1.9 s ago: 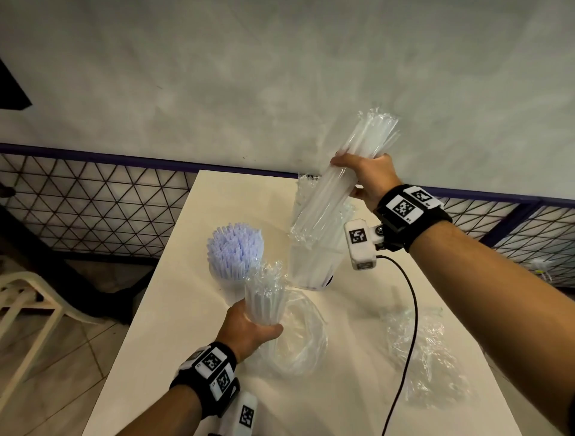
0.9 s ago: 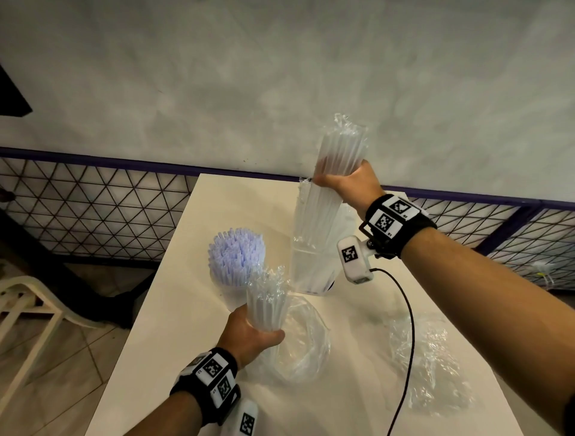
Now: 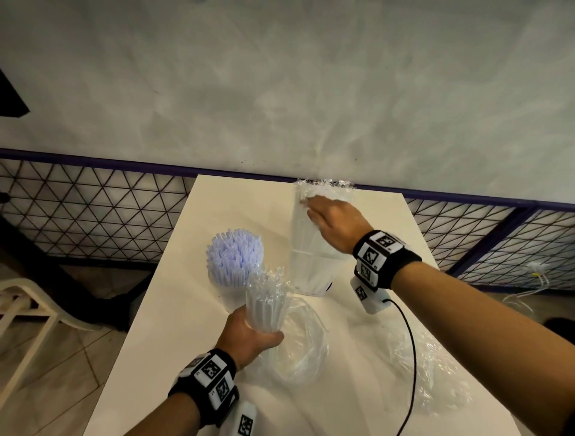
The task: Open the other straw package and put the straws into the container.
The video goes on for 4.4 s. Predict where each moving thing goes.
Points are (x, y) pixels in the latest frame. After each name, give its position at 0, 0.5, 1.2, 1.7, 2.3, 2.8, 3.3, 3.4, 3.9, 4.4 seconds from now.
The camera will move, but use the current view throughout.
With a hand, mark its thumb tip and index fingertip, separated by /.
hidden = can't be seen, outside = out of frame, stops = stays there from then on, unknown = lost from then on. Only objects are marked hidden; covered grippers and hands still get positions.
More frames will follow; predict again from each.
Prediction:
handful of clear wrapped straws: hidden hidden hidden hidden hidden (303, 302) (306, 304) (312, 300) (311, 304) (354, 202)
left hand: (284, 336)/(273, 318) (284, 336)/(271, 317) (282, 336)/(271, 317) (283, 336)/(272, 319) (296, 335)/(287, 305) (293, 341)/(288, 318) (286, 331)/(282, 313) (283, 329)/(277, 319) (283, 332)/(283, 319) (286, 331)/(283, 322)
right hand: (311, 210)/(305, 203) (298, 213)/(302, 179) (326, 245)/(333, 215) (318, 226)/(317, 197) (278, 324)/(278, 287) (283, 325)/(286, 305) (286, 313)/(295, 308) (294, 304)/(300, 304) (294, 317)/(291, 313) (347, 181)/(349, 174)

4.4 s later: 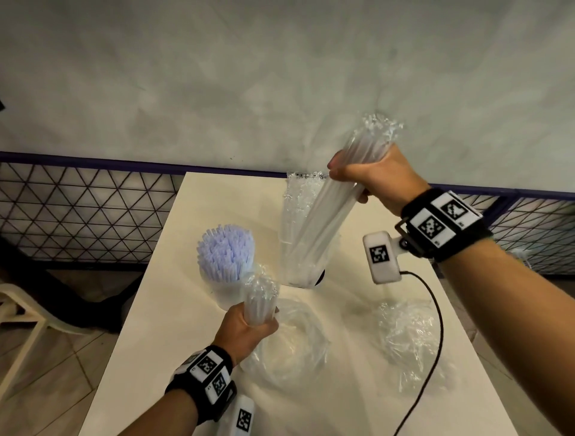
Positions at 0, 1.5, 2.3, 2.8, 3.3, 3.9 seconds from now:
handful of clear wrapped straws: (341, 193) (313, 217) hidden hidden hidden hidden
left hand: (279, 323)/(276, 315) (280, 324)/(275, 319) (278, 325)/(272, 320) (279, 321)/(271, 317) (292, 322)/(285, 310) (285, 326)/(286, 307)
right hand: (334, 173)/(336, 165) (302, 173)/(324, 123) (278, 224)/(285, 198) (280, 222)/(285, 192) (277, 321)/(265, 285) (276, 315)/(277, 305)

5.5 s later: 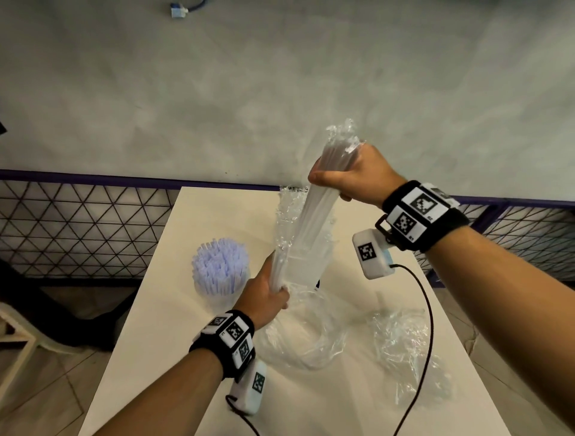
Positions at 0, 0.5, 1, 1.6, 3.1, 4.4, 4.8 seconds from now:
bundle of clear wrapped straws: (279, 268) (277, 267) (275, 270) (276, 270) (328, 219) (312, 203) (295, 235)
handful of clear wrapped straws: (323, 189) (303, 225) hidden hidden hidden hidden hidden
left hand: (287, 287)/(282, 250) (287, 291)/(280, 249) (285, 292)/(279, 251) (284, 291)/(280, 246) (291, 294)/(277, 252) (275, 294)/(273, 244) (276, 295)/(273, 245)
right hand: (312, 176)/(323, 181) (287, 233)/(298, 193) (281, 228)/(275, 214) (294, 220)/(286, 214) (330, 201)/(328, 196) (314, 189)/(314, 187) (287, 222)/(291, 217)

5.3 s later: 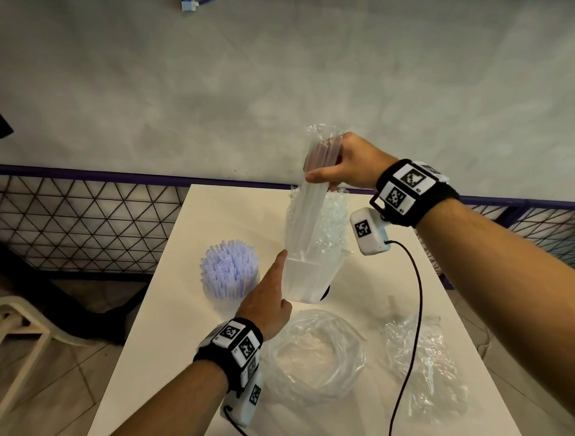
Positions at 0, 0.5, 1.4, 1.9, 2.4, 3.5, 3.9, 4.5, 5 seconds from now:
bundle of clear wrapped straws: (312, 193) (305, 234) hidden hidden hidden hidden hidden hidden hidden
left hand: (284, 300)/(285, 249) (285, 300)/(286, 248) (286, 299)/(282, 249) (286, 302)/(289, 250) (287, 299)/(293, 250) (300, 264)/(302, 255) (294, 264)/(295, 259) (295, 262)/(293, 261) (304, 277)/(294, 256)
right hand: (306, 177)/(310, 170) (295, 226)/(303, 219) (281, 250)/(277, 217) (303, 239)/(318, 235) (295, 243)/(292, 218) (303, 232)/(316, 230) (289, 238)/(291, 205) (291, 228)/(296, 193) (287, 235)/(289, 201)

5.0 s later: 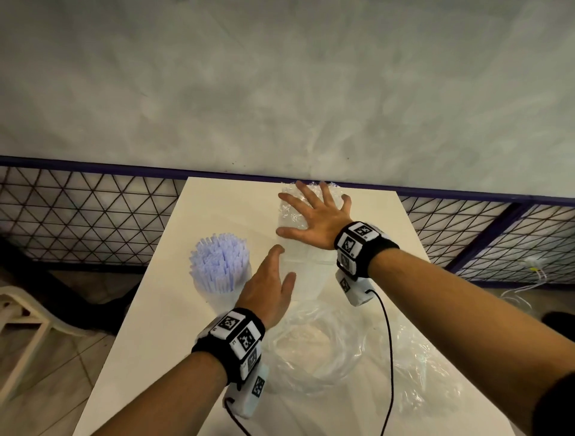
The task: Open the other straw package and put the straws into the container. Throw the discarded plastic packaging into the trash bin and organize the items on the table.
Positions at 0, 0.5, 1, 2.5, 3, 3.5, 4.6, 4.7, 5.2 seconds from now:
large translucent plastic bag: (312, 349) (312, 349) (291, 302) (329, 235) (306, 198) (326, 250) (331, 253) (331, 247) (320, 276)
crinkled clear plastic wrapper: (422, 369) (422, 369) (422, 369) (422, 369) (422, 369) (422, 369) (422, 369) (420, 364) (414, 352)
left hand: (295, 271)/(286, 250) (278, 333)/(309, 323) (248, 298)/(254, 271) (257, 248)/(280, 212) (333, 225)/(311, 168) (304, 255)/(287, 185) (298, 268)/(306, 255) (298, 261)/(313, 247) (308, 253)/(330, 253)
right hand: (279, 229)/(283, 194) (334, 278)/(322, 279) (357, 301)/(350, 277) (405, 201)/(407, 198) (293, 268)/(290, 209) (342, 249)/(342, 227) (356, 254)/(366, 228) (355, 247)/(369, 223) (350, 280)/(330, 258)

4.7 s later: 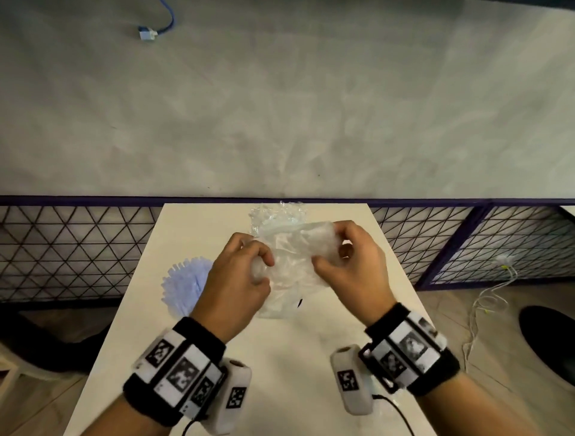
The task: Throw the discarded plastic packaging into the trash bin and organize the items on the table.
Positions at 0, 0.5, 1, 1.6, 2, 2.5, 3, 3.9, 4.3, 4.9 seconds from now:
large translucent plastic bag: (293, 263) (284, 291) (300, 329) (325, 366) (329, 377) (304, 336) (310, 373) (310, 353) (311, 314) (312, 292)
crinkled clear plastic wrapper: (385, 392) (385, 364) (385, 352) (374, 335) (377, 314) (363, 310) (364, 314) (341, 306) (324, 309) (321, 282)
left hand: (262, 279)/(274, 264) (272, 270)/(290, 268) (303, 344)/(315, 345) (357, 362)/(345, 358) (340, 345)/(346, 357) (324, 317)/(331, 318) (312, 285)/(336, 325) (330, 321)/(329, 317) (313, 294)/(314, 305) (309, 286)/(290, 244)
right hand: (316, 260)/(325, 237) (312, 292)/(290, 273) (388, 363)/(427, 341) (393, 339)/(392, 326) (391, 318)/(388, 296) (382, 308)/(373, 289) (379, 303)/(364, 297) (356, 299)/(356, 277) (321, 311)/(321, 285) (318, 299)/(342, 257)

